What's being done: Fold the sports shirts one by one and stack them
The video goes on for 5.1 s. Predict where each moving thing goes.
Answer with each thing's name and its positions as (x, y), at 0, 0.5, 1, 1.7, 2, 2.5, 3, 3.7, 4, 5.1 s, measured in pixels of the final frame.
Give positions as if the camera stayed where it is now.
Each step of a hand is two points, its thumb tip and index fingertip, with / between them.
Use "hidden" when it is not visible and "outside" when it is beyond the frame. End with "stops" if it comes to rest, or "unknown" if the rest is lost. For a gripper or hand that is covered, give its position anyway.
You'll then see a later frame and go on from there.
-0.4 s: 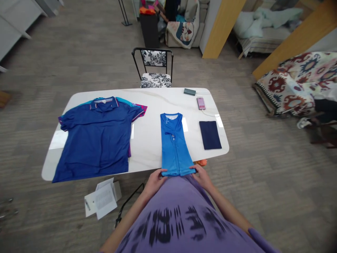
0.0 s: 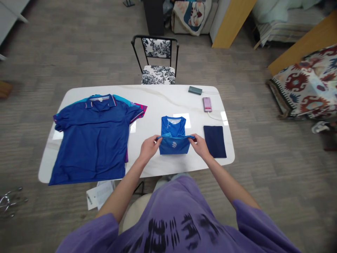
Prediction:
blue gradient sports shirt: (174, 141) (173, 134) (173, 132) (204, 157) (222, 146) (218, 139) (213, 137) stops
dark blue polo shirt: (94, 139) (94, 139) (94, 139) (94, 139) (94, 139) (94, 139) (94, 139) (98, 140) (96, 140) (167, 132)
left hand: (162, 139)/(162, 139) (165, 119)/(160, 118) (169, 118)/(166, 119) (201, 156)/(194, 156) (220, 129)/(215, 129) (192, 157)/(189, 154) (133, 175)/(131, 175) (110, 173)/(113, 172) (110, 175)/(113, 175) (208, 158)/(207, 158)
right hand: (189, 139)/(188, 139) (182, 119)/(186, 117) (181, 118)/(183, 116) (231, 159)/(228, 158) (245, 130)/(243, 129) (220, 140)/(219, 134) (187, 150)/(187, 151) (130, 109)/(133, 109) (127, 106)/(132, 106) (202, 97)/(202, 99)

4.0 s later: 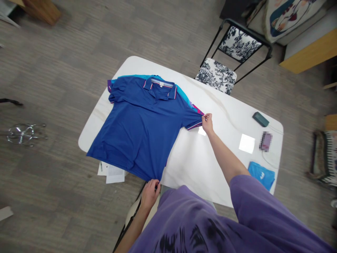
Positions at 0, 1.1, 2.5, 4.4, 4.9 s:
dark blue polo shirt: (143, 128) (217, 154) (211, 152) (208, 156) (208, 154)
left hand: (159, 185)/(161, 185) (258, 212)/(256, 210) (185, 198)/(179, 197) (182, 122)/(176, 119) (179, 121)/(175, 121)
right hand: (201, 115)/(204, 116) (282, 142)/(276, 140) (248, 218)/(245, 214) (175, 191)/(177, 188) (173, 191)/(179, 188)

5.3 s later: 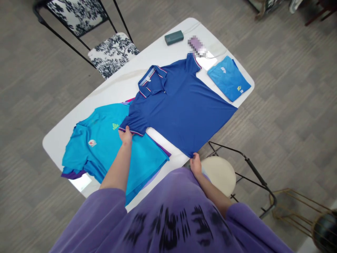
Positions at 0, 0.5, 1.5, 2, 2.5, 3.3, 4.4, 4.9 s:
dark blue polo shirt: (183, 109) (183, 109) (185, 110) (194, 97) (192, 101) (188, 100) (200, 96) (205, 99)
right hand: (191, 160)/(193, 154) (198, 165)/(195, 163) (206, 164)/(204, 163) (220, 137)/(219, 138) (211, 131)/(210, 130) (183, 120)/(182, 118) (226, 111)/(224, 108) (236, 105)/(235, 107)

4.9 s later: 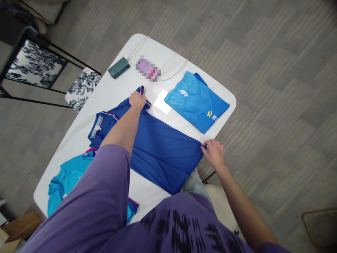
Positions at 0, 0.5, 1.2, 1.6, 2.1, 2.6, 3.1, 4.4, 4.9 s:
dark blue polo shirt: (155, 148) (143, 155) (137, 158) (134, 156) (135, 153) (136, 151) (133, 151) (126, 185) (124, 212)
right hand: (202, 146)/(203, 146) (195, 168)/(194, 166) (177, 180)/(179, 179) (153, 161)/(154, 158) (154, 160)/(156, 158) (155, 160)/(157, 158) (155, 161)/(157, 158) (181, 194)/(187, 194) unknown

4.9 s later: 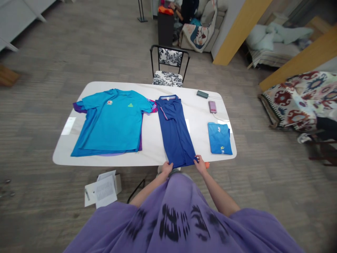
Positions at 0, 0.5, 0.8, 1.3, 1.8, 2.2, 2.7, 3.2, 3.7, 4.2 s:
dark blue polo shirt: (174, 137) (173, 144) (171, 137) (170, 127) (170, 129) (171, 123) (190, 133) (227, 154) (219, 139) (223, 135)

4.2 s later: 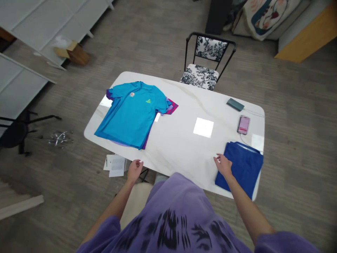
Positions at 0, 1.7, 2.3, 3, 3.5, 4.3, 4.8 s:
turquoise T-shirt with green logo: (133, 114) (137, 115) (143, 114) (144, 114) (173, 133) (191, 139) (190, 138)
left hand: (140, 160)/(138, 159) (134, 147)/(134, 151) (149, 145)/(149, 145) (151, 149)/(151, 151) (193, 170)/(193, 170) (183, 138)/(179, 129) (188, 120)/(187, 109)

